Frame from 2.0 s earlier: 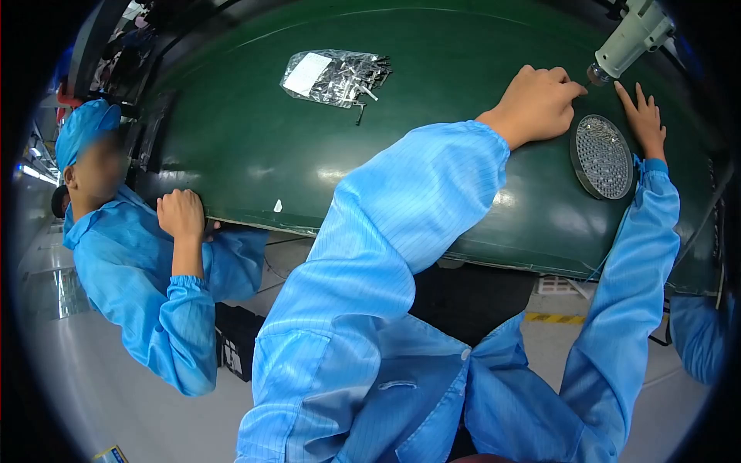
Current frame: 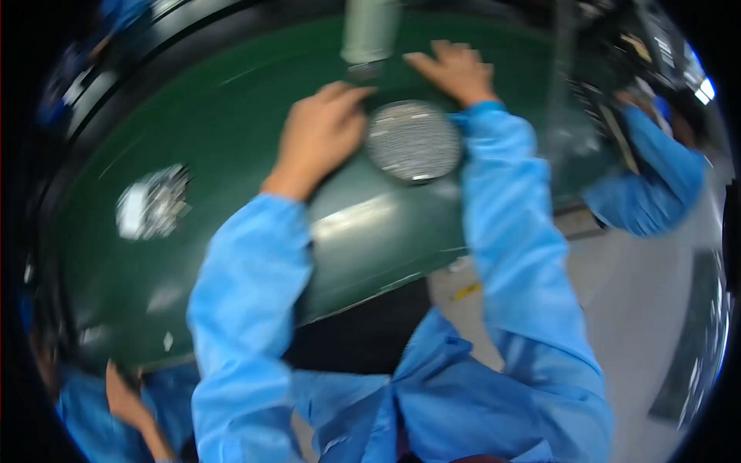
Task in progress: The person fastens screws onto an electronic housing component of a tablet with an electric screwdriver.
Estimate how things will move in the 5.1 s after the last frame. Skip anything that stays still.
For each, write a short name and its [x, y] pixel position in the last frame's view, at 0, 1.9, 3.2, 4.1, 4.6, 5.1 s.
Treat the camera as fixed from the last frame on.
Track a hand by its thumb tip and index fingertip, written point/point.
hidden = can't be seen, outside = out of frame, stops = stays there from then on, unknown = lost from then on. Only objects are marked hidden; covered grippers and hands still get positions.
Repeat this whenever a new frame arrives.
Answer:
pale green electric screwdriver: [370, 25] outside outside [376, 29] [377, 34] [375, 38]
left hand: [360, 110]/[374, 91] [367, 92]/[361, 78] [363, 86]/[356, 78] [379, 90]/[365, 83] stops

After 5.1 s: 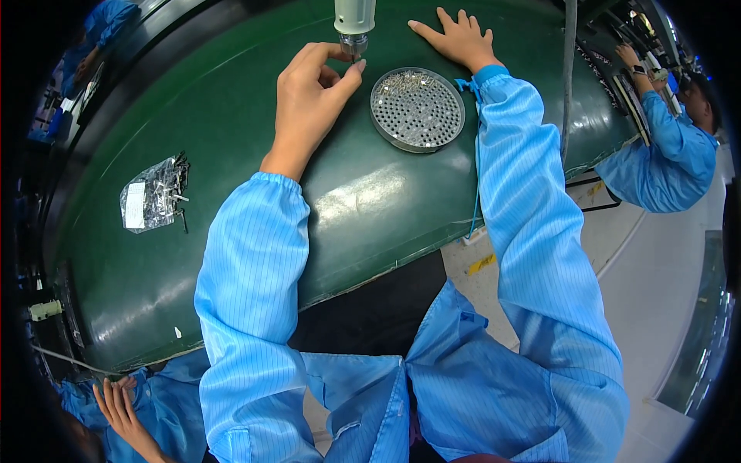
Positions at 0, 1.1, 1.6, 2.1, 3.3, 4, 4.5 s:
pale green electric screwdriver: [354, 14] [354, 17] [357, 18] [356, 17] outside stops
left hand: [361, 66]/[347, 55] [358, 70]/[348, 57] [360, 68]/[342, 38] [360, 65]/[342, 35] [354, 71]/[341, 38] [347, 51]/[340, 39] [337, 41]/[342, 46]

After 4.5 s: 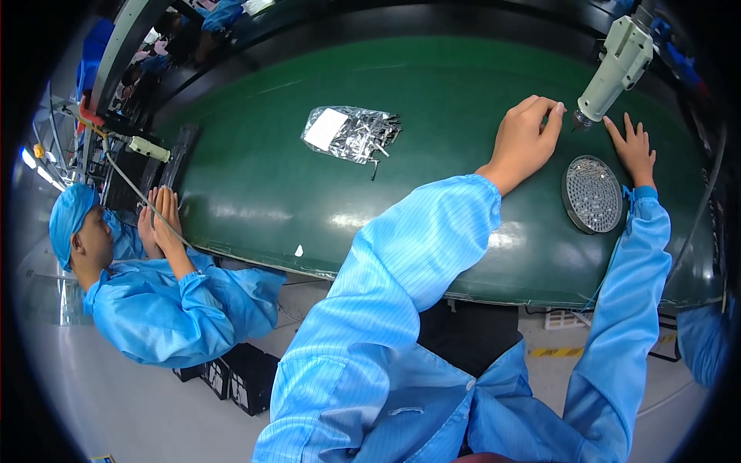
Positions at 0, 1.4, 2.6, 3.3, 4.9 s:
left hand: [560, 109]/[559, 113] [541, 105]/[540, 107] [545, 104]/[544, 107] stops
right hand: [611, 133]/[613, 114] [593, 120]/[619, 111] unknown

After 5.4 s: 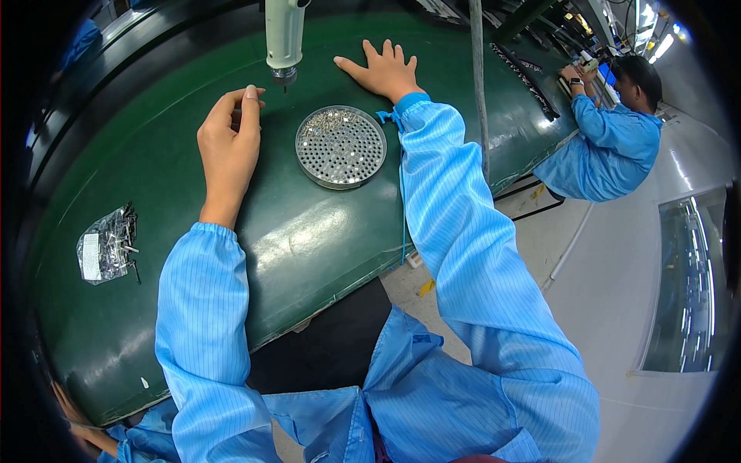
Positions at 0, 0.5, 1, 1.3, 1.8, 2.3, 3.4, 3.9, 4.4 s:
pale green electric screwdriver: [285, 27] [285, 27] [285, 27] outside outside [341, 3] [401, 21] [390, 13] [313, 31]
black tablet housing with silver panels: hidden hidden hidden outside outside outside [212, 159] [272, 248] [268, 241]
left hand: [254, 93]/[258, 93] [256, 92]/[258, 95] [253, 92]/[258, 95] [253, 98]/[258, 104] [228, 106]/[239, 109] outside/[342, 3] [171, 171]/[170, 172] [245, 268]/[210, 252] [135, 246]/[126, 252]

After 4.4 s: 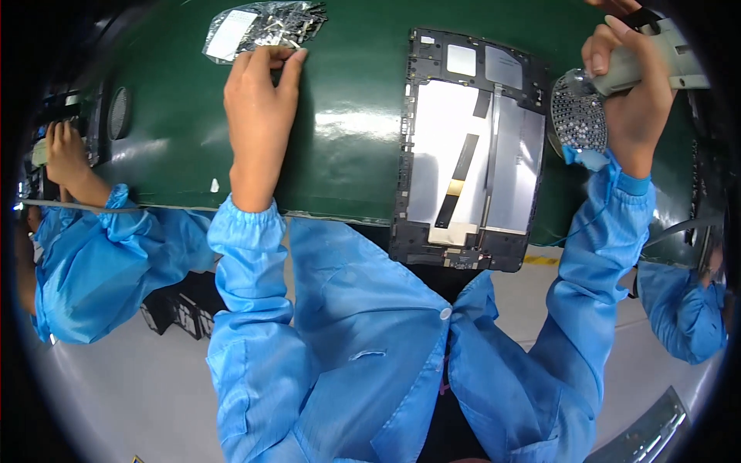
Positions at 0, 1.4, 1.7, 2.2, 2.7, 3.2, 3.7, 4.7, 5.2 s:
pale green electric screwdriver: [648, 60] [640, 27] [654, 54] outside [591, 3] [593, 2] [592, 5] [593, 13] [580, 16]
black tablet housing with silver panels: [470, 150] [468, 151] [477, 169] stops
small metal bracket: hidden hidden hidden [296, 48] [323, 42] [405, 11] [398, 4] [439, 48] [455, 59]
left hand: [300, 56]/[284, 55] [467, 106]/[414, 35] [477, 129]/[419, 47] [301, 61]/[280, 58] [308, 25]/[320, 31] [390, 2]/[406, 5] outside [429, 37]/[439, 23] [439, 58]/[441, 51]
right hand: [627, 33]/[603, 39] outside [612, 10]/outside outside outside outside outside outside outside

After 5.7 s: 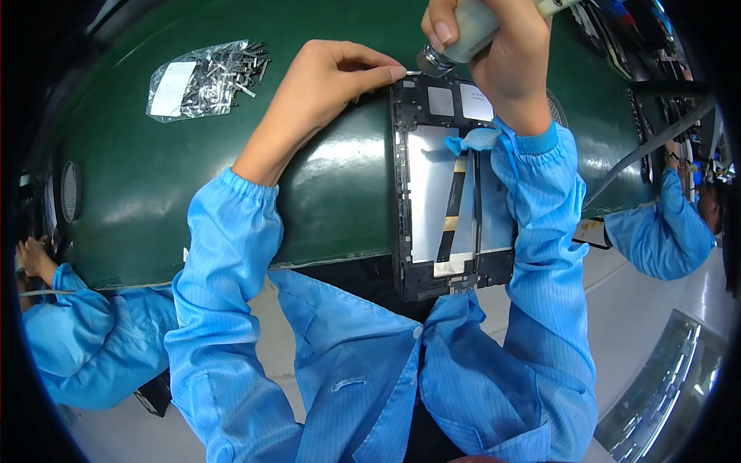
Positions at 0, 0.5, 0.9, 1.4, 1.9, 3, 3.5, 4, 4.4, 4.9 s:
pale green electric screwdriver: [486, 20] [439, 34] [436, 34] [432, 45] [413, 38] [638, 65] [601, 29] [612, 34] [635, 84] [611, 99]
black tablet housing with silver panels: [454, 189] [454, 189] [454, 189] [454, 189] [454, 189] outside outside outside stops
black tablet housing with silver panels: hidden hidden hidden hidden hidden outside outside outside [591, 12] [472, 174]
left hand: [393, 74]/[390, 68] [386, 67]/[390, 64] [395, 63]/[398, 70] [398, 64]/[400, 71] [357, 57]/[356, 48] outside outside outside outside [377, 178]/[343, 148]
right hand: outside outside outside outside outside [615, 45]/[610, 37] [592, 35]/[598, 18] [604, 36]/[615, 30] [615, 62]/[605, 49] [599, 78]/[582, 58]

